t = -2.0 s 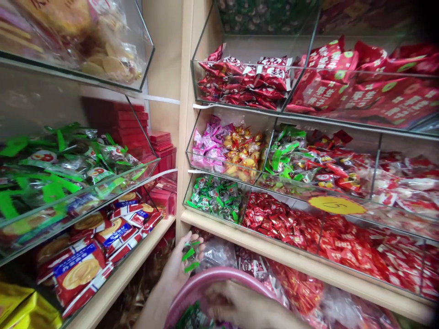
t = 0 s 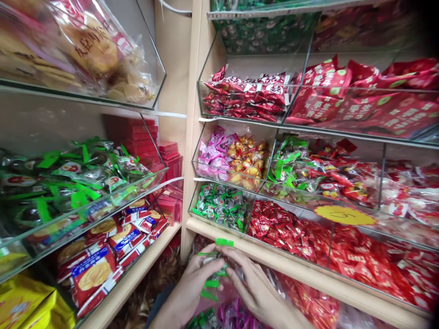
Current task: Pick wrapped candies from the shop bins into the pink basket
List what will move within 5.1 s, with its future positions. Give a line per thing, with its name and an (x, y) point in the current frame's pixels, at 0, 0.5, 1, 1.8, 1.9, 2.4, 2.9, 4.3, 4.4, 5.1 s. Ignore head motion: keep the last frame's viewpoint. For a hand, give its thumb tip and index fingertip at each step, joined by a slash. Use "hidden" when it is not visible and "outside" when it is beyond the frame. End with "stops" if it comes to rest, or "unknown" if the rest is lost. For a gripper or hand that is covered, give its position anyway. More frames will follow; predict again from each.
green-ended clear candy packet: hidden hidden hidden hidden hidden (223, 221) (245, 248) (246, 258) (244, 258) (211, 263)
right hand: (232, 277)/(222, 251) (250, 268)/(248, 242) (223, 220)/(217, 209) (210, 211)/(210, 204) (210, 207)/(212, 202) (230, 215)/(225, 215) (248, 234)/(244, 232) (250, 236)/(242, 239) (246, 238)/(239, 241) (213, 209)/(211, 200)

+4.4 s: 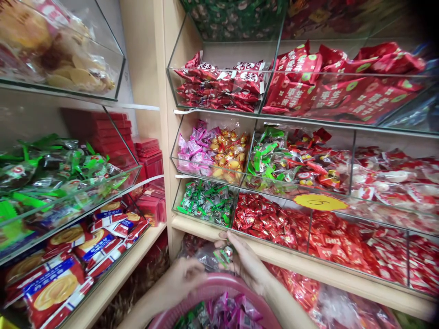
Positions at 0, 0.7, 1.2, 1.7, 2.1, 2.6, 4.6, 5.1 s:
green-ended clear candy packet: (226, 253) (195, 261) (195, 266) (191, 262) (195, 251) (191, 269) hidden hidden
green and white wrapped candy: hidden hidden hidden (210, 198) (209, 253) (222, 241) hidden hidden
left hand: (209, 275)/(208, 280) (193, 249)/(200, 251) (195, 251)/(202, 255) (190, 249)/(198, 251) (194, 249)/(199, 242) (193, 252)/(199, 244) unknown
right hand: (228, 234)/(222, 237) (197, 206)/(196, 197) (192, 206)/(196, 193) (203, 200)/(208, 189) (209, 263)/(206, 240) (214, 250)/(213, 238) (180, 212)/(189, 213) (188, 209)/(191, 215)

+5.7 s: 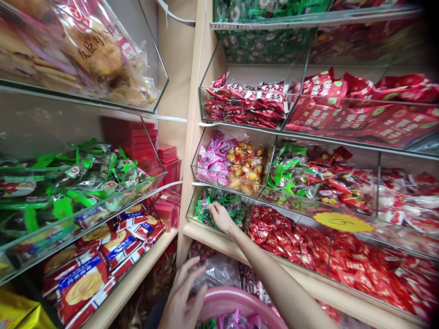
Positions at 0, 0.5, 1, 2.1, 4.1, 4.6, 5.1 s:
green and white wrapped candy: hidden (202, 231) (200, 249) (204, 273) hidden hidden hidden
green-ended clear candy packet: hidden hidden (238, 244) (229, 263) hidden (194, 309) (192, 306)
left hand: (202, 287)/(206, 269) (201, 222)/(202, 210) (201, 235)/(205, 220) (217, 269)/(219, 251) unknown
right hand: (210, 203)/(210, 212) (209, 243)/(207, 233) (243, 224)/(231, 223) (229, 276)/(227, 248) (232, 226)/(230, 225) (233, 221)/(230, 221) (237, 213)/(231, 212)

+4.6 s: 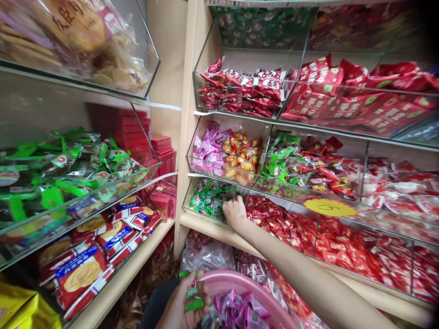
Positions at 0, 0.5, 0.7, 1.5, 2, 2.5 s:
green-ended clear candy packet: (191, 291) (190, 288) (190, 267) hidden hidden hidden
green-ended clear candy packet: hidden hidden (218, 234) (209, 289) (202, 288) (194, 281)
left hand: (192, 273)/(198, 270) (194, 269)/(199, 269) (200, 252)/(201, 248) (203, 263)/(210, 261) (208, 267)/(210, 262) (202, 264)/(203, 260)
right hand: (228, 210)/(226, 210) (232, 202)/(227, 201) (231, 229)/(219, 222) (221, 279)/(204, 275) (206, 203)/(204, 198) (199, 204)/(202, 200)

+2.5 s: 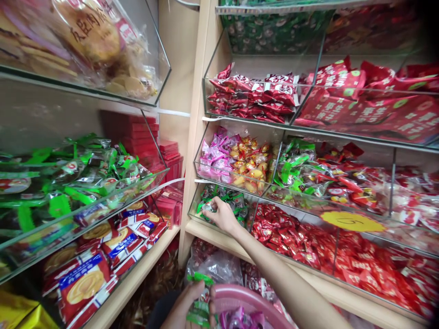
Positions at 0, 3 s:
green-ended clear candy packet: (200, 296) (177, 294)
left hand: (208, 277)/(209, 273) (185, 278)/(184, 272)
right hand: (206, 211)/(209, 207) (213, 195)/(212, 186)

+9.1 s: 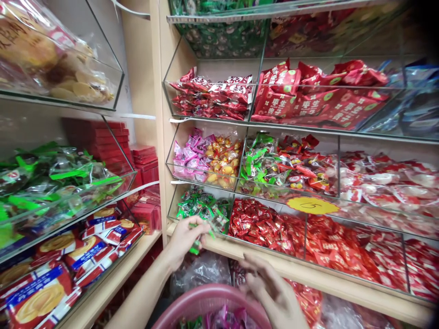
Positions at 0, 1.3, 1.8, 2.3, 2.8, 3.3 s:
bunch of green-ended clear candy packets: (198, 239) (194, 276) (180, 287) (184, 293) (180, 294) (183, 301)
green-ended clear candy packet: hidden hidden hidden hidden (197, 244) (197, 259)
left hand: (210, 224)/(206, 232) (189, 252)/(204, 254) (186, 262)/(189, 264) (192, 262)/(192, 272) (184, 259)/(195, 250) (193, 264)/(198, 264)
right hand: (251, 276)/(246, 257) (208, 286)/(204, 270) (205, 229)/(199, 221) (213, 205)/(211, 197) (203, 240)/(205, 228) (207, 246)/(207, 248)

